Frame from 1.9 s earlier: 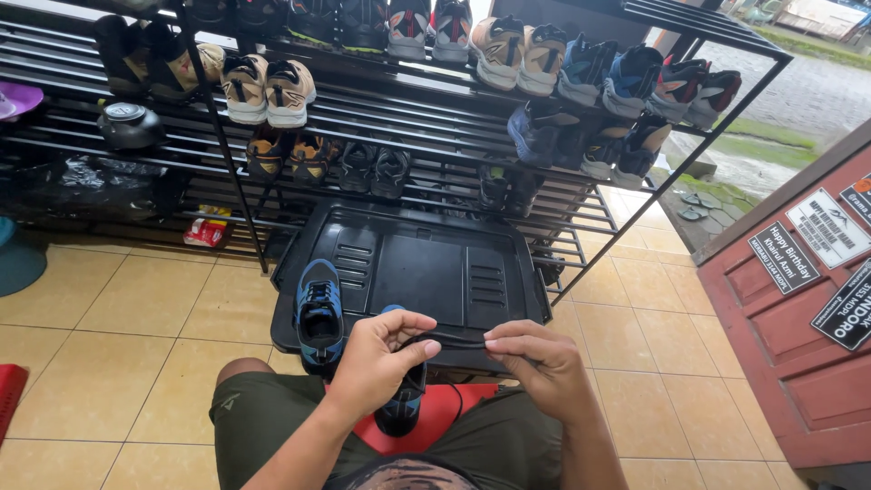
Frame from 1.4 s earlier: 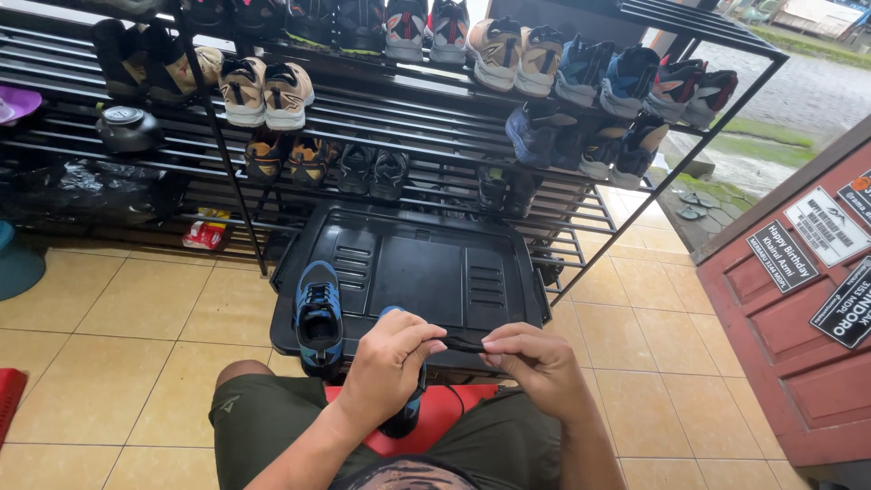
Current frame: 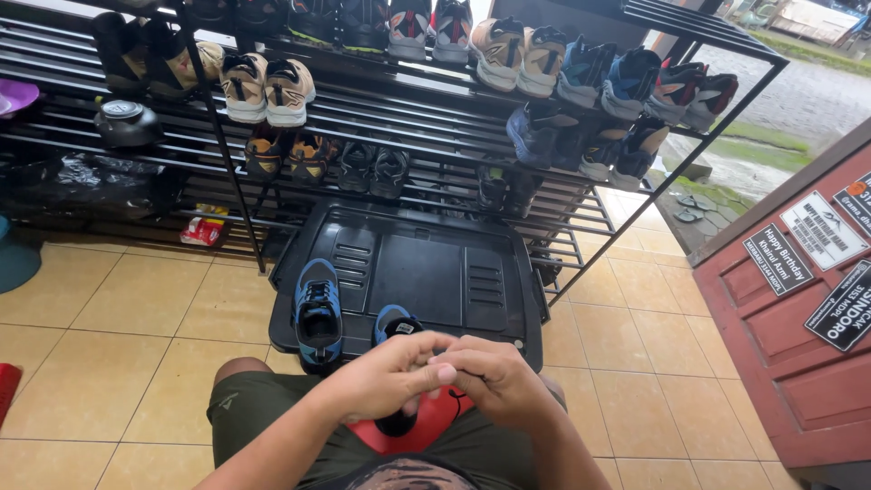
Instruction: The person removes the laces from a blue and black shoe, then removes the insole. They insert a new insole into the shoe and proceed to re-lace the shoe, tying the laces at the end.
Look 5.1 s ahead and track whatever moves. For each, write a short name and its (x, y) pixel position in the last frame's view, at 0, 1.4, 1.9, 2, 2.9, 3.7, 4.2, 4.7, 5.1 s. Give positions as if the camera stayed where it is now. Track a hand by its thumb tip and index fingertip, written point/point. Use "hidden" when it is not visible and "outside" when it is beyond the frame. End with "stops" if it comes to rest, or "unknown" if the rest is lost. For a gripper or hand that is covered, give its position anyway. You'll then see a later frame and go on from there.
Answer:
black shoelace: (452, 388) (451, 377) (435, 362) (443, 364) (448, 364) (459, 385) (440, 357) (448, 358) (429, 347)
left hand: (454, 368)/(466, 361) (437, 381)/(413, 396) (428, 355)/(414, 362) (431, 371)/(414, 378) (446, 370)/(449, 386) (445, 388)/(442, 384) (437, 366)/(439, 351) (439, 363)/(440, 364) (421, 353)/(423, 347)
right hand: (444, 371)/(435, 377) (468, 366)/(435, 366) (437, 412)/(464, 424) (451, 384)/(458, 401) (447, 373)/(438, 358) (454, 347)/(460, 364) (449, 370)/(431, 340) (449, 363)/(442, 354) (448, 387)/(445, 400)

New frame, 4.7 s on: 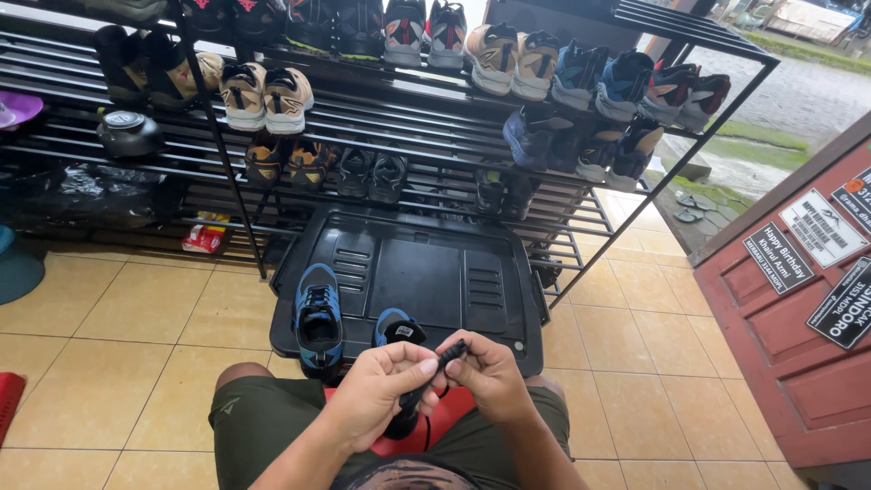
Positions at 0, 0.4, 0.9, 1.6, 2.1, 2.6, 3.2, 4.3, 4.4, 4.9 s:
black shoelace: (444, 359) (425, 348) (446, 392) (435, 359) (436, 374) (439, 359) (443, 350) (446, 356) (446, 356) (433, 343)
left hand: (434, 363)/(436, 365) (417, 354)/(419, 348) (433, 397)/(443, 380) (426, 370)/(436, 353) (420, 378)/(428, 378) (423, 366)/(438, 349) (430, 367)/(427, 360) (434, 371)/(438, 356) (435, 372)/(440, 358) (420, 354)/(419, 346)
right hand: (444, 363)/(438, 355) (443, 388)/(441, 400) (457, 320)/(462, 345) (439, 364)/(432, 370) (452, 364)/(449, 379) (440, 376)/(422, 340) (442, 358)/(435, 349) (440, 370)/(430, 347) (438, 367)/(432, 353) (433, 374)/(429, 374)

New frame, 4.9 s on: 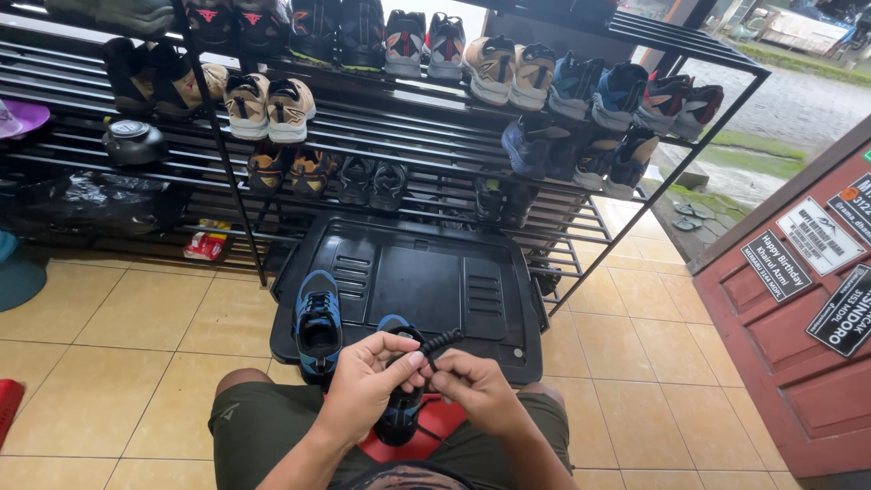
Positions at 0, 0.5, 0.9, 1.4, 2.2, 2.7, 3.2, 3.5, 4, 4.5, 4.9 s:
black shoelace: (433, 347) (454, 398) (446, 359) (442, 350) (447, 385) (437, 357) (432, 354) (417, 354) (441, 405) (431, 352) (419, 385)
left hand: (421, 358)/(419, 350) (433, 395)/(452, 381) (430, 369)/(439, 357) (426, 369)/(425, 358) (425, 391)/(441, 369) (422, 370)/(431, 352) (415, 370)/(412, 365) (404, 363)/(405, 360) (416, 400)/(436, 390) (409, 364)/(412, 350) (411, 383)/(414, 388)
right hand: (433, 378)/(429, 378) (451, 341)/(455, 358) (432, 370)/(424, 355) (433, 361)/(428, 361) (432, 364)/(435, 385) (423, 370)/(421, 368) (428, 371)/(424, 368) (416, 384)/(410, 390) (432, 363)/(432, 374) (416, 365)/(415, 379) (424, 377)/(425, 388)

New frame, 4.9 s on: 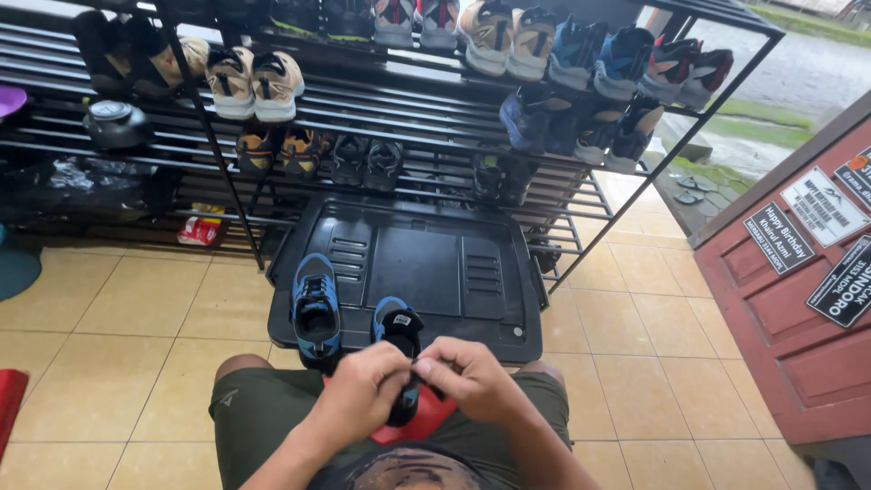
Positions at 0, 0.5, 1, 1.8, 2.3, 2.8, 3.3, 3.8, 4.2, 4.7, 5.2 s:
black shoelace: (415, 373) (439, 341) (426, 326) (449, 352) (425, 329) (454, 385) (452, 349) (429, 332) (436, 364) (452, 354) (428, 337)
left hand: (406, 371)/(410, 376) (410, 355)/(419, 335) (405, 347)/(407, 330) (418, 365)/(429, 345) (404, 347)/(404, 336) (422, 382)/(442, 369) (415, 362)/(426, 343) (401, 346)/(405, 336) (413, 366)/(421, 362) (414, 361)/(423, 348) (387, 344)/(408, 329)
right hand: (420, 365)/(421, 376) (424, 370)/(411, 323) (419, 360)/(426, 377) (425, 371)/(411, 338) (414, 374)/(412, 382) (437, 329)/(437, 342) (422, 358)/(415, 347) (413, 384)/(426, 404) (440, 339)/(443, 356) (420, 373)/(405, 339) (429, 369)/(427, 381)

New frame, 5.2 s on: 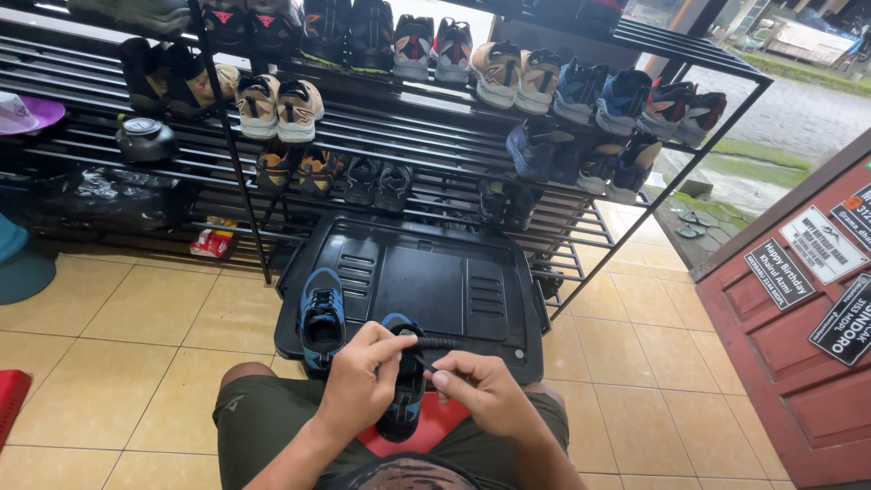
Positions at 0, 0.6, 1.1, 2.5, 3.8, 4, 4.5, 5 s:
black shoelace: (435, 344) (435, 335) (439, 327) (414, 331) (422, 352) (430, 355) (456, 349) (467, 359)
blue and black shoe: (406, 382) (406, 382) (406, 382) (406, 382) (406, 382) (406, 382) (406, 382) (396, 362)
left hand: (396, 350)/(417, 337) (418, 360)/(422, 335) (414, 360)/(423, 339) (404, 359)/(405, 345) (405, 375)/(410, 377) (397, 366)/(400, 368) (396, 356)/(395, 357) (393, 377)/(389, 353)
right hand: (436, 375)/(433, 386) (430, 355)/(436, 361) (433, 357)/(430, 343) (418, 355)/(416, 347) (410, 369)/(414, 350) (410, 375)/(419, 351) (438, 364)/(444, 345) (464, 376)/(472, 360)

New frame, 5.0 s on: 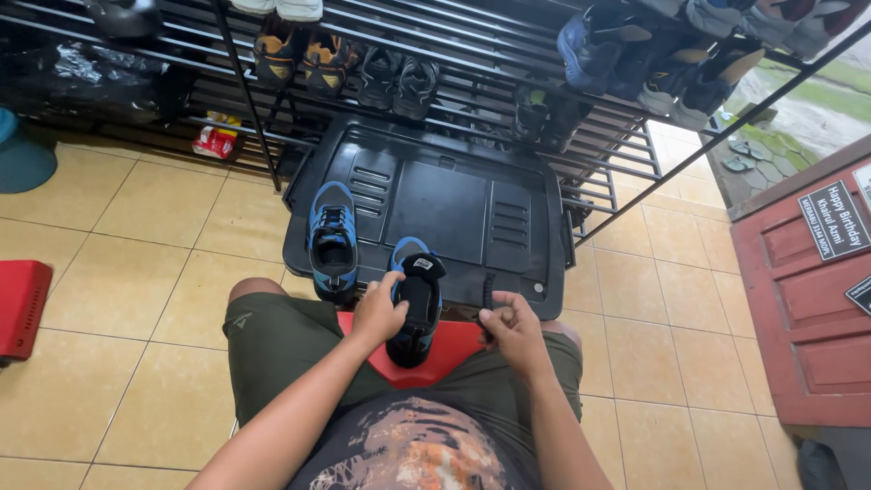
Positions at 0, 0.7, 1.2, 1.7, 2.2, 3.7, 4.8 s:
blue and black shoe: (414, 302) (419, 304) (421, 300) (447, 306) (436, 278) (417, 244) (498, 288)
yellow and black insole: hidden hidden hidden hidden (461, 341) (491, 251) hidden
left hand: (407, 305)/(404, 279) (415, 337)/(398, 320) (420, 349)/(419, 324) (421, 302)/(444, 325) (415, 298)/(395, 271) (367, 280)/(392, 271) (475, 322)/(453, 281)
right hand: (484, 313)/(494, 296) (411, 328)/(423, 323) (423, 325)/(426, 320) (459, 310)/(450, 314) (470, 324)/(474, 327) (503, 264)/(496, 258) (450, 354)/(444, 353)

